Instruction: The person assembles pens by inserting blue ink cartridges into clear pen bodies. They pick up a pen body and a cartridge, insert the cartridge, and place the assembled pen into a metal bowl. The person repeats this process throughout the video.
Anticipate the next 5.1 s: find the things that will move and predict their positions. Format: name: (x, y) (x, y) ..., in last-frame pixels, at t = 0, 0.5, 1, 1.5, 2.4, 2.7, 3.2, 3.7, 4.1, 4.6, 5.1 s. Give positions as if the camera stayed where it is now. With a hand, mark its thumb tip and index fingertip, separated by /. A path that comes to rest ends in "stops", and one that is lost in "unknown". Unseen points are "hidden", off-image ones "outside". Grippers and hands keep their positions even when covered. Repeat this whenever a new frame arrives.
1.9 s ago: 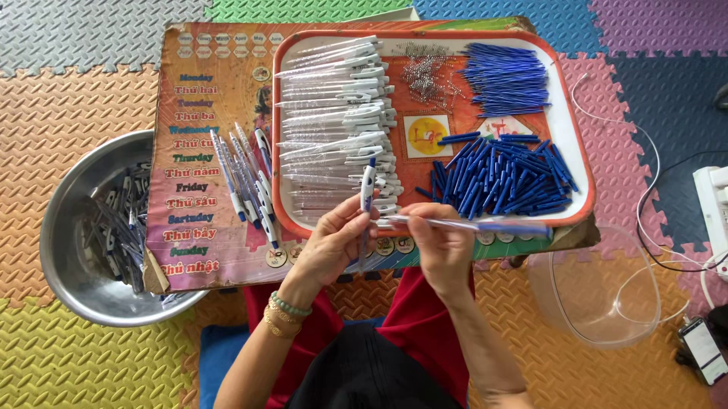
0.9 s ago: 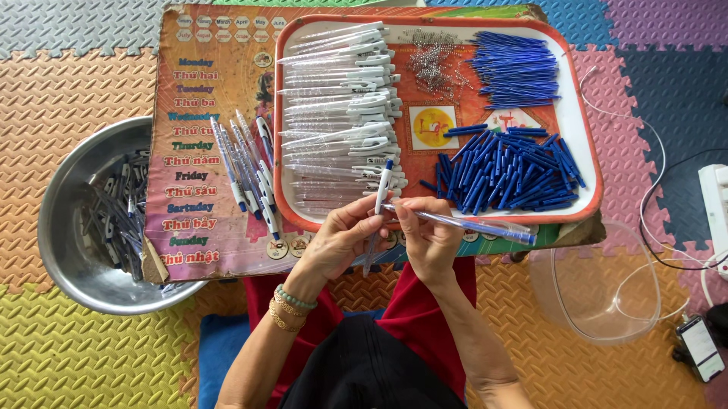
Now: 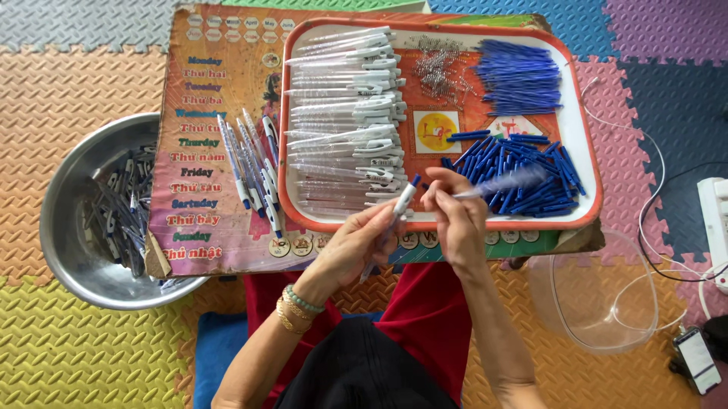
clear pen with blue button: (487, 189) (487, 174) (541, 156) (537, 170) (492, 158) (497, 154) (521, 145) (590, 103) (596, 100) (617, 191) (612, 189)
clear pen body with white clip: (390, 227) (402, 228) (404, 240) (399, 240) (399, 247) (397, 251) (397, 256) (393, 256) (384, 223) (414, 74) (407, 45)
blue pen plunger: (415, 181) (436, 191) (459, 185) hidden hidden hidden hidden hidden hidden hidden hidden
thin blue ink cartridge: hidden hidden hidden (437, 195) (452, 196) (456, 195) (468, 190) (522, 136) (541, 110) (528, 121) (528, 121)
left hand: (390, 209)/(408, 195) (406, 213)/(425, 193) (412, 220)/(429, 196) (407, 217)/(423, 196) (411, 222)/(429, 201) (413, 227)/(431, 205) (413, 223)/(434, 213) (411, 223)/(427, 209) (409, 203)/(424, 199) (424, 76)/(427, 91) (430, 61)/(425, 72)
right hand: (438, 195)/(427, 175) (434, 184)/(424, 186) (490, 148)/(484, 150) (531, 171)/(538, 168) (472, 179)/(461, 187) (477, 177)/(467, 184) (495, 164)/(490, 170) (560, 113)/(548, 125) (573, 107)/(569, 109) (586, 191)/(568, 189) (582, 194)/(563, 190)

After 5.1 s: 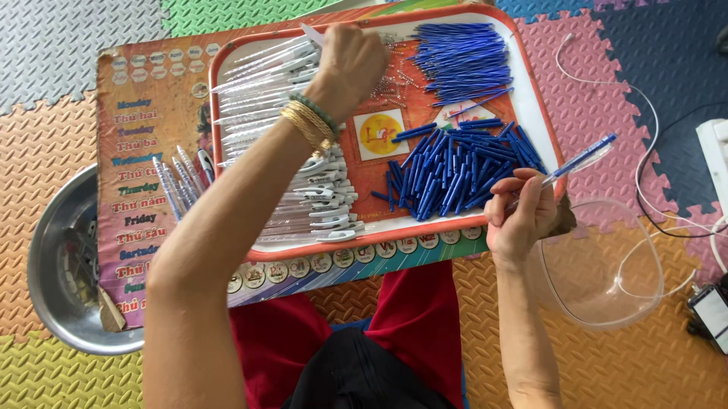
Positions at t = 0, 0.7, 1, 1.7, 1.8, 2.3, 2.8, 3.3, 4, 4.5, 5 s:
clear pen with blue button: (564, 169) (554, 173) (556, 169) (554, 169) (555, 169) (553, 171) (555, 169) (553, 171) (453, 218) (426, 237) (429, 243)
clear pen body with white clip: (332, 48) (271, 86) hidden hidden hidden hidden hidden hidden hidden hidden hidden
clear pen body with white clip: (168, 195) (168, 195) (168, 195) (168, 195) (168, 195) (152, 214) (153, 234) (147, 246) (260, 273) (321, 261) (332, 257)
blue pen plunger: (189, 246) (189, 246) (189, 246) (189, 246) (189, 246) (189, 248) (179, 272) (181, 283) (291, 202) (347, 198) (354, 194)
left hand: (363, 59)/(356, 73) (306, 88)/(301, 74) (281, 80)/(265, 67) (258, 87)/(237, 67) (224, 110)/(200, 79) (172, 188)/(157, 163) (167, 220)/(184, 210) (166, 257)/(185, 243) (285, 231)/(305, 207) (336, 218)/(361, 214) (346, 222)/(369, 214)
right hand: (534, 179)/(516, 176) (534, 180)/(516, 174) (534, 178)/(517, 172) (532, 177)/(515, 172) (534, 178)/(516, 172) (532, 176)/(512, 178) (534, 178)/(517, 173) (533, 177)/(516, 173) (413, 216)/(418, 217) (368, 233)/(381, 232) (362, 237)/(383, 235)

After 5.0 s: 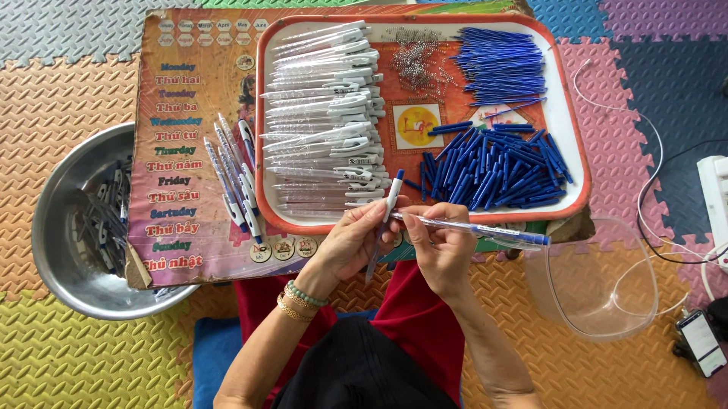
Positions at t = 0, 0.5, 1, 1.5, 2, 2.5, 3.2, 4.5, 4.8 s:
clear pen with blue button: (471, 227) (479, 224) (469, 243) (505, 240) (490, 175) (525, 146) (579, 152) (496, 186) (504, 187)
clear pen body with white clip: (383, 227) (386, 232) (391, 226) (395, 232) (410, 249) (394, 254) (393, 246) (360, 190) (348, 191)
blue pen plunger: (399, 175) (407, 177) (405, 175) (424, 180) (449, 181) (475, 181) hidden hidden hidden
left hand: (383, 203)/(404, 199) (385, 204)/(408, 203) (390, 205)/(409, 203) (405, 213)/(419, 214) (428, 226)/(444, 198) (416, 236)/(437, 206) (407, 214)/(427, 203) (374, 201)/(388, 187) (369, 203)/(376, 187)
right hand: (404, 216)/(425, 216) (416, 214)/(436, 216) (403, 219)/(421, 226) (471, 209)/(459, 237) (464, 181)/(447, 188) (496, 150)/(489, 161) (545, 152)/(555, 153) (464, 194)/(453, 190) (470, 196)/(461, 192)

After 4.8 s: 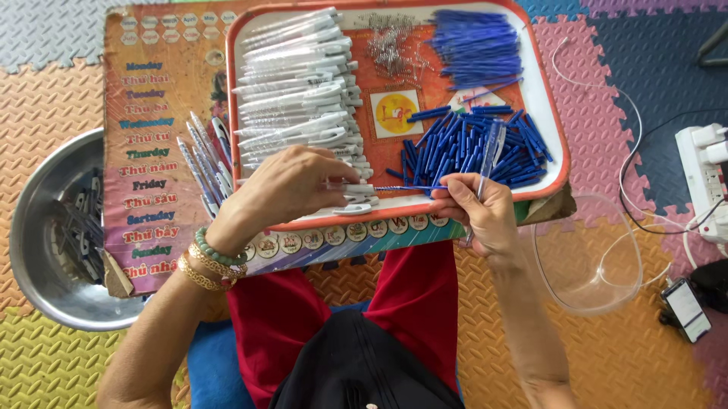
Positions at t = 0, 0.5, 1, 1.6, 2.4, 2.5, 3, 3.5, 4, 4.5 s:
clear pen with blue button: (485, 173) (487, 152) (520, 144) (536, 63) (609, 154) (609, 156) (610, 158) (610, 158) (611, 162) (508, 200)
clear pen body with white clip: (324, 187) (342, 171) (352, 155) (367, 63) (293, 68) (300, 76) hidden hidden hidden hidden
clear pen body with white clip: (198, 180) (198, 180) (198, 180) (198, 180) (198, 180) (198, 180) (198, 180) (200, 190) (183, 233) (300, 233)
thin blue ink cartridge: (409, 189) (420, 176) (440, 159) (486, 93) stops
blue pen plunger: (224, 227) (224, 227) (224, 227) (224, 227) (224, 227) (224, 227) (224, 227) (222, 230) (231, 226) (296, 168)
left hand: (349, 198)/(356, 181) (383, 186)/(367, 177) (383, 162)/(371, 166) (379, 73)/(376, 73) (315, 76)/(322, 52) (311, 87)/(316, 69) (229, 82)/(235, 85) (197, 211)/(218, 203) (186, 242)/(199, 226) (298, 223)/(312, 198)
right hand: (451, 183)/(443, 180) (451, 171)/(442, 167) (483, 154)/(474, 152) (514, 73)/(511, 67) (623, 144)/(576, 154) (628, 147)/(579, 156) (628, 148)/(581, 159) (630, 149)/(582, 160) (632, 154)/(582, 161) (479, 189)/(472, 202)

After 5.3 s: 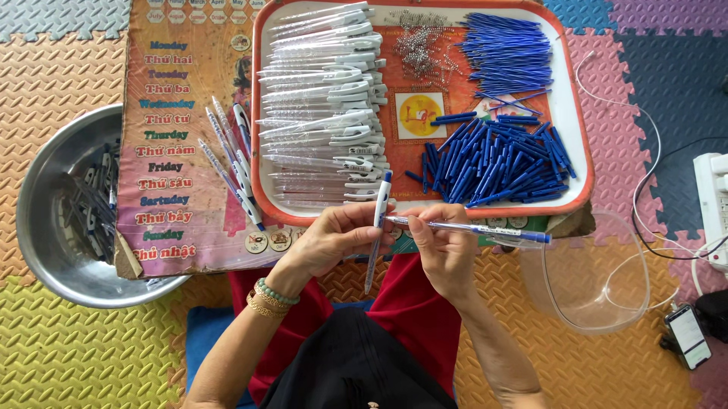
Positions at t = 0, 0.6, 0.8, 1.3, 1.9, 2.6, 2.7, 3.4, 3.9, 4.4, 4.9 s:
clear pen with blue button: (468, 228) (466, 230) (467, 230) (468, 236) (470, 237) (509, 217) (494, 188) (517, 152) (531, 157) (440, 206) (462, 196)
clear pen body with white clip: (378, 232) (378, 235) (378, 236) (379, 236) (380, 238) (389, 242) (392, 246) (395, 278) (396, 266) (375, 197) (374, 186)
blue pen plunger: (388, 176) (391, 179) (391, 178) (391, 178) (393, 178) (407, 182) (417, 190) (460, 192) hidden hidden hidden
left hand: (379, 233)/(392, 208) (382, 235)/(395, 209) (382, 235)/(395, 210) (383, 233)/(395, 209) (386, 233)/(395, 211) (392, 238)/(405, 216) (398, 244)/(412, 221) (398, 278)/(416, 247) (400, 263)/(413, 231) (396, 233)/(394, 227) (346, 175)/(347, 202)
right hand: (413, 218)/(424, 220) (414, 219)/(426, 221) (413, 220)/(425, 221) (410, 221)/(424, 221) (408, 220)/(423, 222) (478, 197)/(448, 214) (457, 188)/(438, 176) (488, 158)/(472, 172) (507, 160)/(510, 145) (420, 200)/(402, 209) (425, 212)/(417, 205)

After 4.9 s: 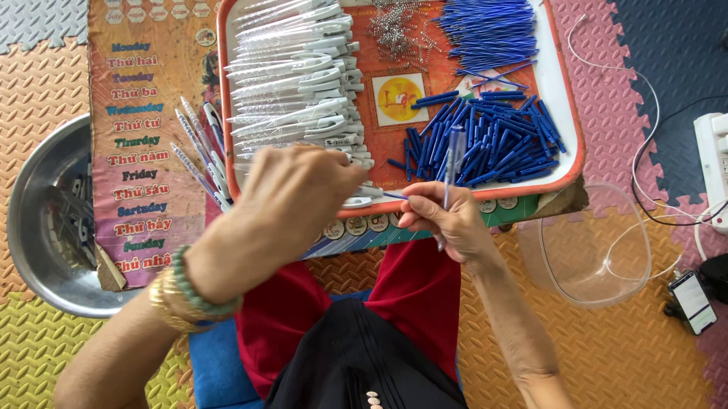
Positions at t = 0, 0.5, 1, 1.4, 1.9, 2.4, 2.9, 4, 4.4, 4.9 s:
clear pen with blue button: (449, 182) (513, 155) (543, 51) (532, 51) (462, 63) (438, 85) (471, 94) (476, 188) (475, 198) (473, 204)
clear pen body with white clip: (330, 187) (291, 159) (363, 13) outside (377, 13) (377, 23) (386, 51) (380, 50) (394, 41) (385, 53)
thin blue ink cartridge: (396, 195) (427, 169) (500, 75) (496, 76) hidden hidden hidden hidden hidden hidden
left hand: (321, 171)/(324, 199) (324, 167)/(332, 151) (375, 17)/(370, 38) (383, 33)/(367, 42) (387, 62)/(380, 61) (381, 54)/(373, 59) (388, 52)/(410, 28) (381, 52)/(386, 31) (407, 40)/(387, 43) (385, 45)/(376, 62)
right hand: (412, 201)/(404, 194) (464, 177)/(460, 172) (534, 69)/(519, 67) (528, 65)/(523, 54) (450, 86)/(451, 80) (433, 98)/(439, 101) (456, 108)/(469, 118) (457, 192)/(456, 186) (452, 203)/(452, 196) (450, 211)/(452, 206)

